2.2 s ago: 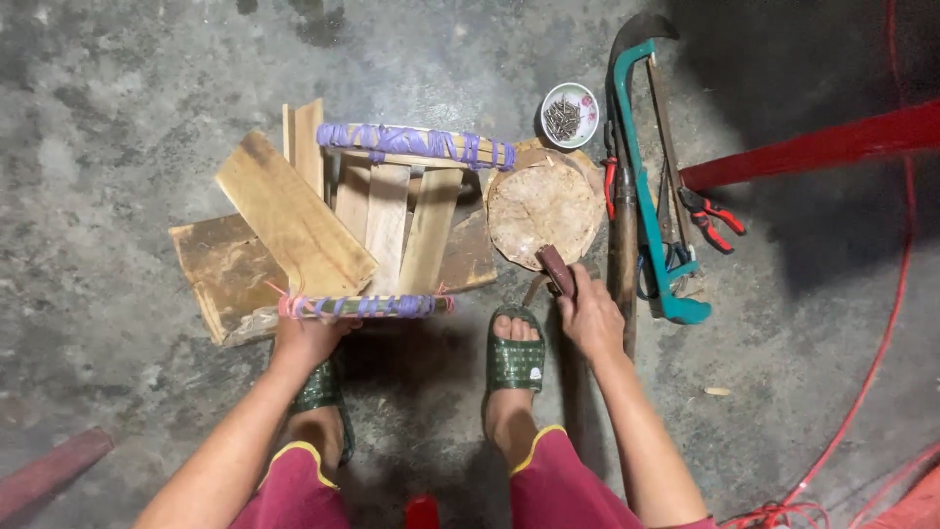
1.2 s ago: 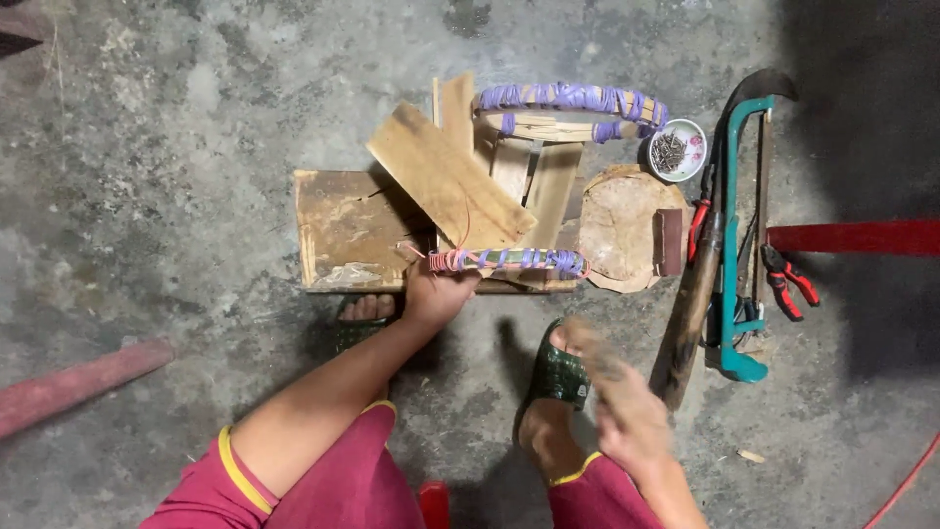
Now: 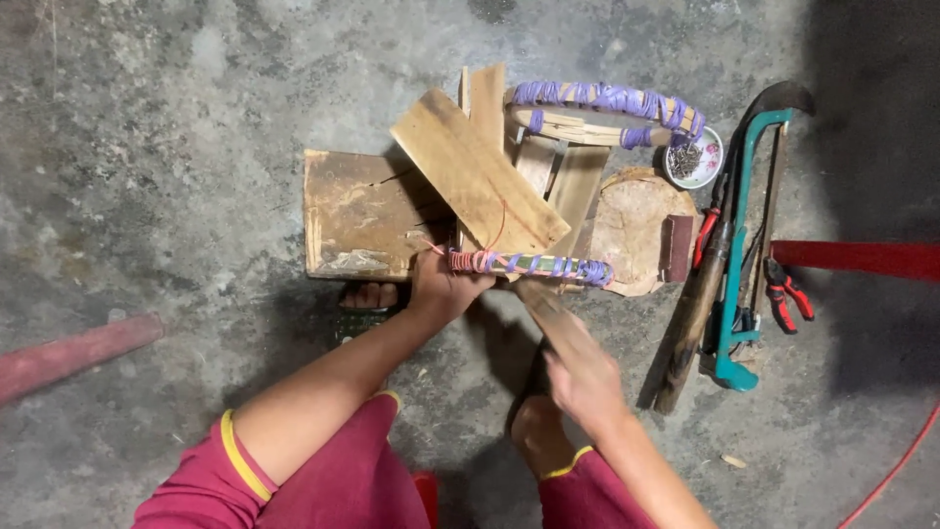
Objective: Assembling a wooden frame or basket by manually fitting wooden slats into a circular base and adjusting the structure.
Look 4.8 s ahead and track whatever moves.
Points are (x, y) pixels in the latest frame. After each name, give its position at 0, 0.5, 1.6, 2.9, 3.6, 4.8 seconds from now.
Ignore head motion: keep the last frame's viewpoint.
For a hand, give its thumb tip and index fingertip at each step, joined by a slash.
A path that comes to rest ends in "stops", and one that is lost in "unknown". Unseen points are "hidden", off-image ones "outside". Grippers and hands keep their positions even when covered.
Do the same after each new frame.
wooden slat basket frame with purple-wrapped hoops: (539, 181) (546, 180) (531, 166) (535, 168) (532, 168) (501, 207)
claw hammer with wooden handle: (570, 345) (571, 337) (636, 386) (617, 382) (575, 364) (635, 391)
left hand: (492, 274)/(464, 265) (465, 261)/(473, 241) (484, 271)/(471, 285) (506, 277)/(499, 263) (493, 263)/(461, 247) (401, 256)/(409, 214)
right hand: (546, 350)/(540, 314) (556, 339)/(544, 298) (625, 384)/(647, 356) (601, 382)/(626, 353) (566, 367)/(553, 339) (625, 384)/(649, 362)

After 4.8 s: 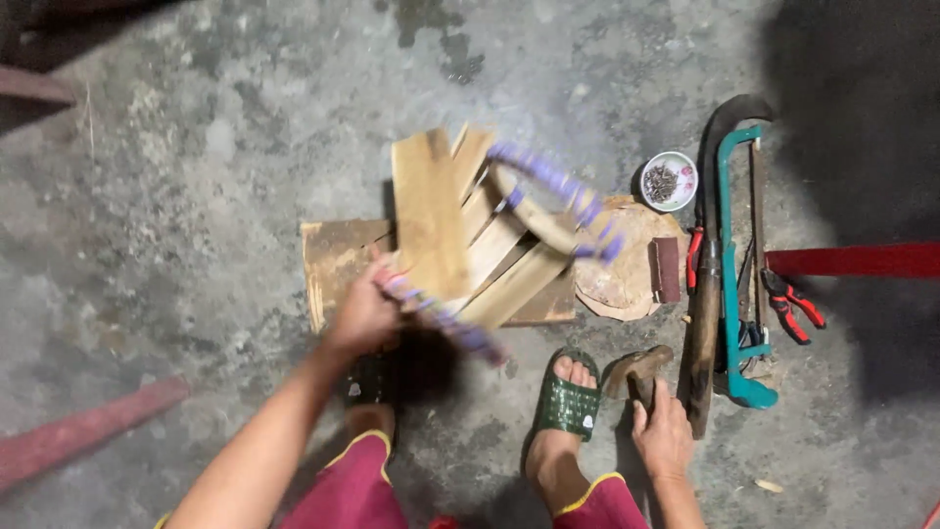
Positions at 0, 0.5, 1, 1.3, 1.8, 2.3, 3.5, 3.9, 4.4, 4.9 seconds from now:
wooden slat basket frame with purple-wrapped hoops: (485, 242) (453, 281) (458, 285) (463, 302) (479, 331) (492, 304) (471, 292) (470, 258) (469, 255) (450, 262)
left hand: (398, 296)/(403, 258) (369, 290)/(387, 253) (375, 251)/(393, 224) (382, 251)/(385, 218) (488, 389)/(531, 300) (467, 304)/(518, 251) (413, 338)/(377, 270) (406, 287)/(380, 245) (404, 309)/(388, 310) (482, 346)/(490, 265)
right hand: (640, 406)/(661, 380) (619, 240)/(610, 211) (521, 172)/(507, 149) (540, 279)/(550, 222) (551, 307)/(571, 233) (553, 363)/(534, 308) (545, 350)/(532, 349) (543, 305)/(529, 293) (523, 354)/(527, 333) (526, 374)/(530, 368)

